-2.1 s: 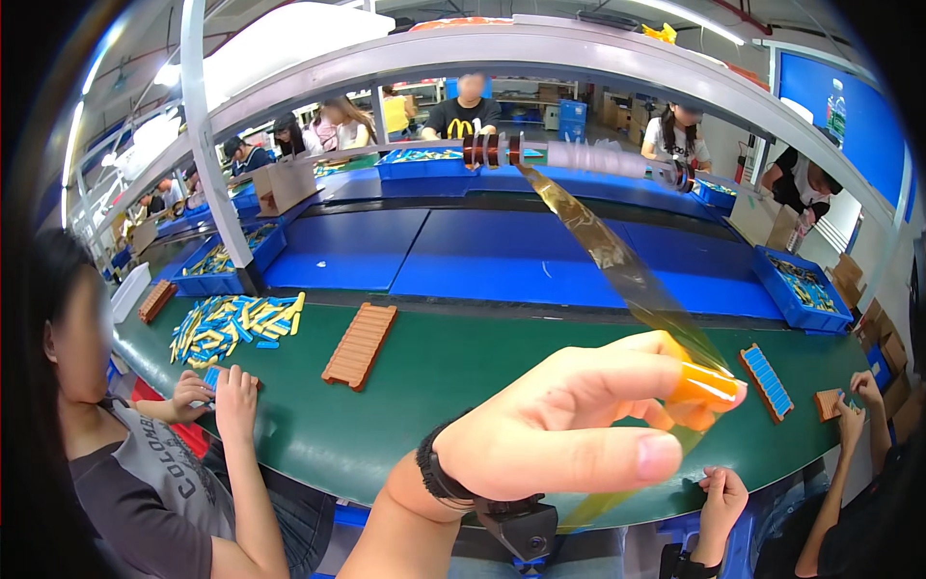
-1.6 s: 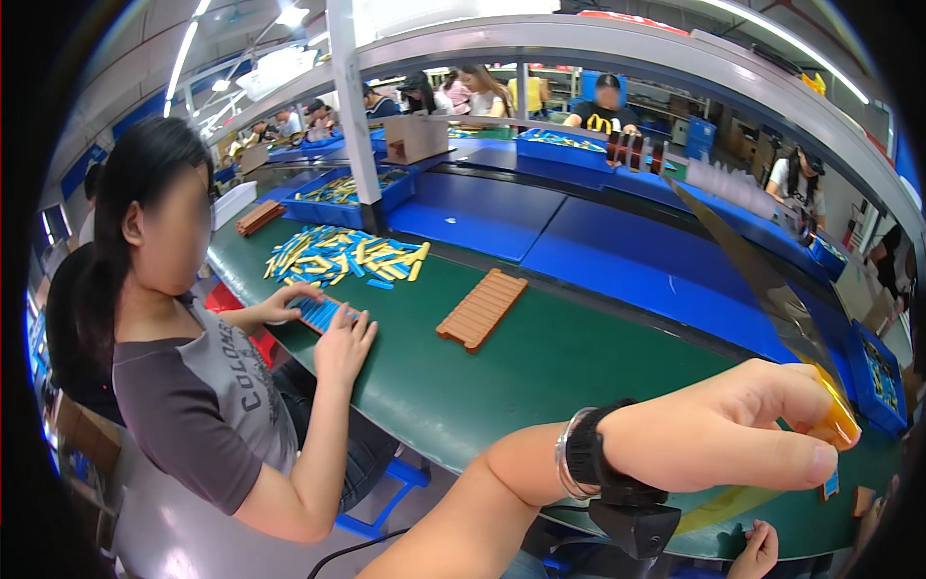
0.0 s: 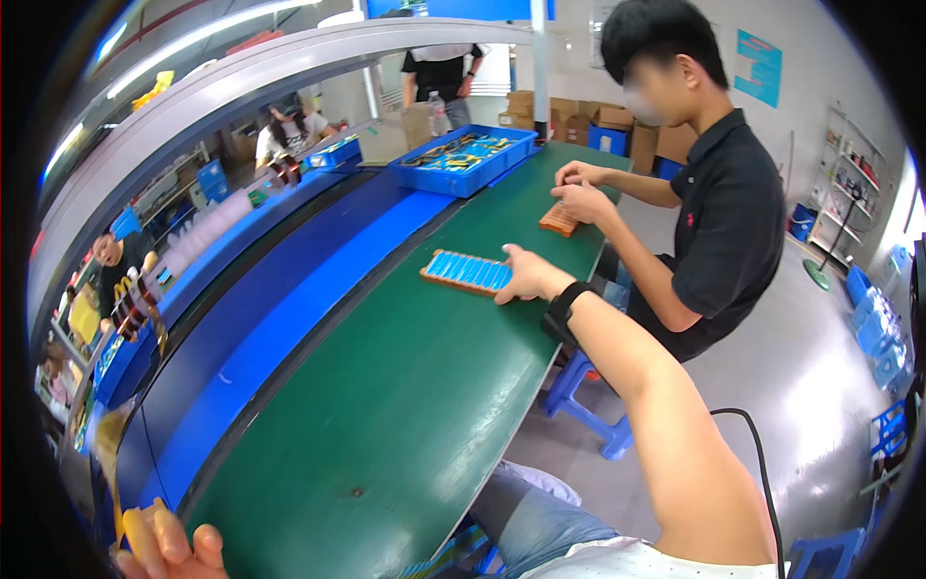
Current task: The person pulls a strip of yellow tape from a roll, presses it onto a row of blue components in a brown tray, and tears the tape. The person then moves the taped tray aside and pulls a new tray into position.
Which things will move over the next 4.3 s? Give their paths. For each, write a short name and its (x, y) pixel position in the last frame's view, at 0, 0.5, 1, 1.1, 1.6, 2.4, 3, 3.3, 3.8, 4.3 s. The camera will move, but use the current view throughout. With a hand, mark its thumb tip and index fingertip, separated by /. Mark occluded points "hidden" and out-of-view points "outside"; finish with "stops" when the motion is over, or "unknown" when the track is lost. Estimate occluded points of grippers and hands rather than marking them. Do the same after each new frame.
yellow tape strip: (113, 485) (151, 548) outside outside outside (178, 554) (189, 567) (168, 576) (202, 545) (212, 561)
brown component tray: (470, 272) (434, 378) (354, 496) (349, 496) (337, 506) stops
right hand: (495, 303)/(502, 251) (465, 408)/(462, 337) (394, 521)/(373, 455) (387, 532)/(362, 465) (377, 545)/(361, 476) (396, 534)/(373, 474) (421, 504)/(396, 484) outside/(443, 574) outside (506, 578)/(466, 575)

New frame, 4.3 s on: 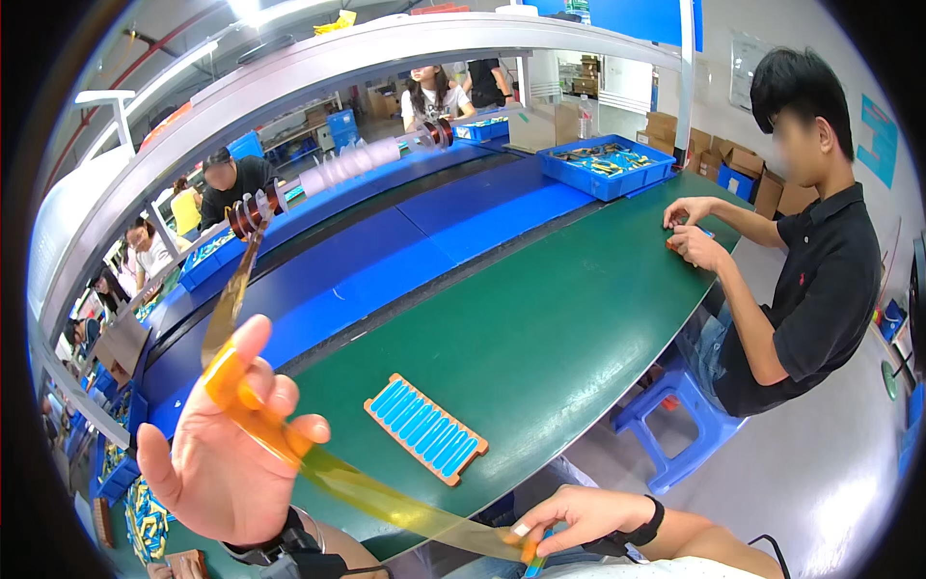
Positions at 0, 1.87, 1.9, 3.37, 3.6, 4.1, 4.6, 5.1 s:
yellow tape strip: (275, 431) (335, 393) (336, 395) (351, 384) (354, 396) stops
brown component tray: (425, 428) (412, 445) (413, 447) (409, 455) stops
left hand: (129, 420)/(252, 317) (123, 326)/(226, 252) (125, 326)/(228, 254) (183, 292)/(251, 257) (182, 285)/(257, 257) (181, 302)/(266, 254) (202, 281)/(278, 259) (276, 275)/(299, 274)
right hand: (539, 551)/(504, 536) (380, 449)/(382, 399) (380, 451)/(383, 400) (478, 511)/(454, 492) (480, 521)/(451, 498) (484, 518)/(454, 496) (482, 517)/(454, 493) (451, 488)/(454, 482)

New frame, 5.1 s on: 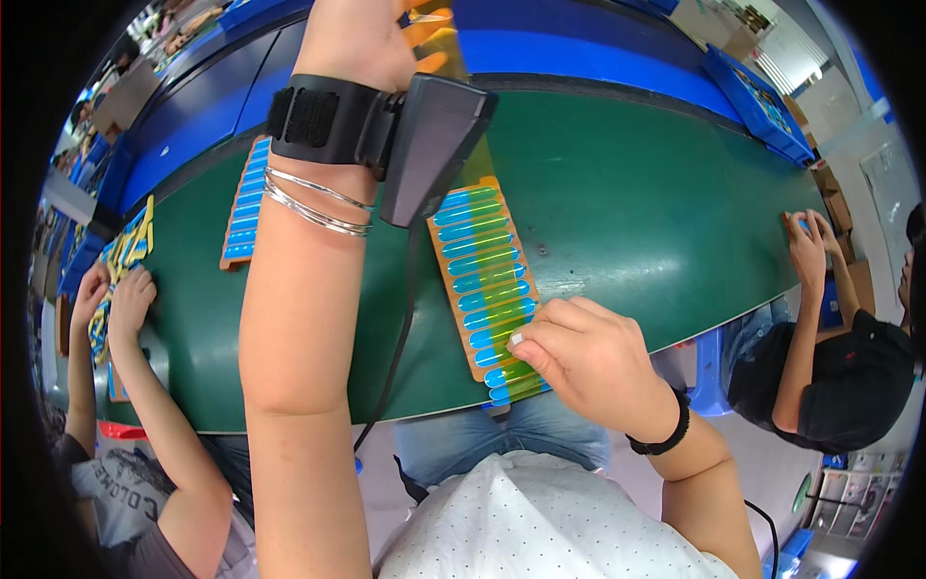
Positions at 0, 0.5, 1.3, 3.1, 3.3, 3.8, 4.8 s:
yellow tape strip: (475, 166) (462, 151) (471, 159) (617, 168) (603, 248) (509, 352) (603, 34)
brown component tray: (485, 279) (485, 279) (485, 279) (750, 249) (767, 248) stops
left hand: outside outside outside/(448, 18) unknown
right hand: (523, 348)/(529, 340) (518, 341)/(530, 343) (475, 190)/(493, 205) (747, 237)/(769, 232) (720, 231)/(721, 202) (533, 502)/(518, 481) (496, 189)/(482, 162)

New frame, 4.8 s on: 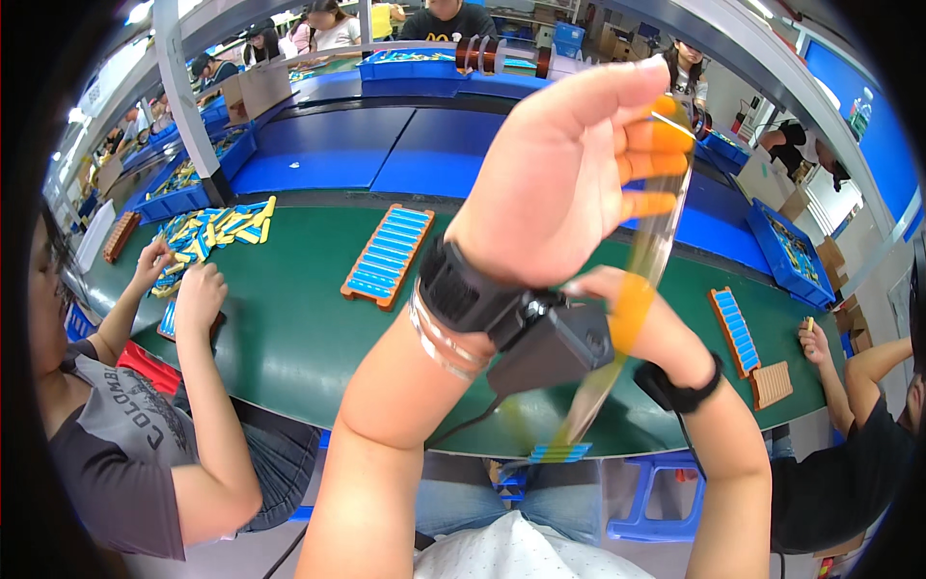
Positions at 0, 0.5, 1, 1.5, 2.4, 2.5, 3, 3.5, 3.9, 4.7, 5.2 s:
yellow tape strip: (647, 261) (588, 232) (557, 264) (567, 297) (571, 318) (572, 317) (568, 310) (549, 339) (547, 356) (502, 281) (483, 235)
brown component tray: (388, 255) (366, 269) (527, 380) (540, 385) (540, 385) (540, 385) (540, 385) (540, 385) (540, 385) (449, 409) (211, 311)
brown component tray: (181, 321) (181, 321) (181, 321) (181, 321) (181, 321) (181, 321) (181, 321) (181, 321) (181, 321) (181, 321) (397, 293)
left hand: (640, 60)/(674, 105) (478, 66)/(579, 95) (516, 58)/(580, 111) (568, 117)/(587, 150) (561, 110)/(595, 154) (564, 114)/(594, 155) (562, 128)/(595, 162) (537, 146)/(589, 176) (525, 168)/(565, 200) (393, 53)/(545, 134) (390, 58)/(542, 127)
right hand: (569, 310)/(564, 290) (465, 266)/(437, 248) (523, 349)/(499, 351) (558, 469)/(555, 444) (554, 476)/(542, 451) (555, 475)/(543, 450) (547, 452)/(550, 437) (550, 400)/(551, 411) (552, 306)/(551, 325) (493, 396)/(483, 383) (391, 256)/(387, 249)

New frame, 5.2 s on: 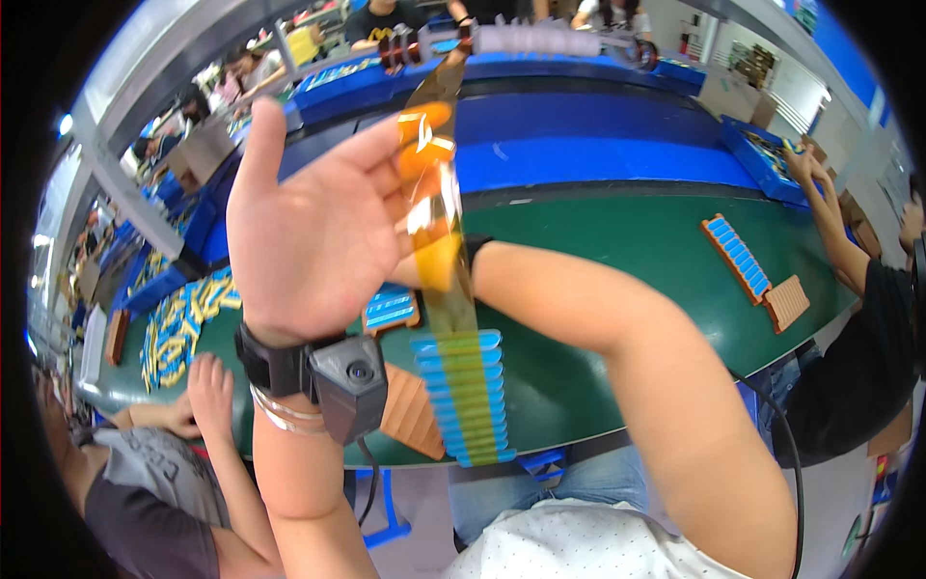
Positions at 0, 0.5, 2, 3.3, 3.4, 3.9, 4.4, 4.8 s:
yellow tape strip: (437, 232) (544, 232) (642, 284) (583, 271) (582, 282) (595, 303) (590, 322) (577, 330)
brown component tray: (391, 304) (544, 309) (579, 312) (568, 366) stops
left hand: (290, 84)/(469, 100) (361, 74)/(557, 119) outside/(676, 29) (436, 65)/(574, 92) (420, 71)/(575, 97) (429, 67)/(585, 88) (439, 62)/(599, 95) (467, 63)/(594, 100)
right hand: (371, 271)/(367, 264) (512, 284)/(480, 291) (635, 474)/(614, 423) (560, 309)/(573, 291) (598, 324)/(609, 310) (594, 433)/(583, 417) (602, 429)/(584, 410) (598, 428)/(584, 408)

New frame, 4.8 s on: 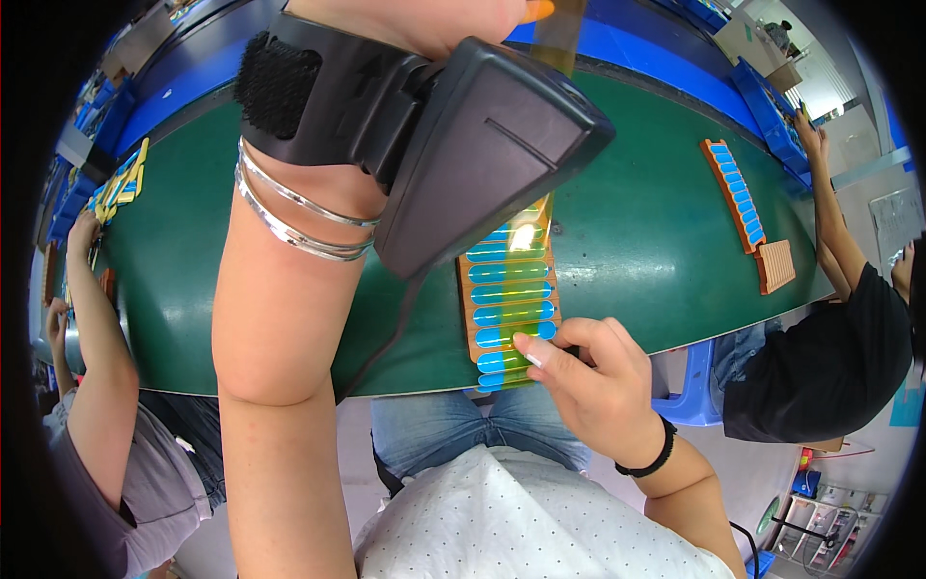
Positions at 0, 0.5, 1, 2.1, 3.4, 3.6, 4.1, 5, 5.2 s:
yellow tape strip: (530, 232) (514, 204) (500, 191) outside (611, 310) (685, 222) (677, 65) (613, 135) (664, 157)
brown component tray: (508, 275) (508, 275) (508, 275) (288, 148) (186, 152) stops
brown component tray: (734, 195) (734, 195) (734, 195) (734, 195) (734, 195) (734, 195) (734, 195) (670, 251) (605, 237)
right hand: (540, 368)/(524, 342) (528, 295)/(530, 307) (519, 190)/(515, 217) (434, 197)/(415, 153) (583, 539)/(572, 523) (581, 497)/(579, 446) (749, 290)/(728, 252) (662, 327)/(733, 257) (593, 328)/(682, 231)

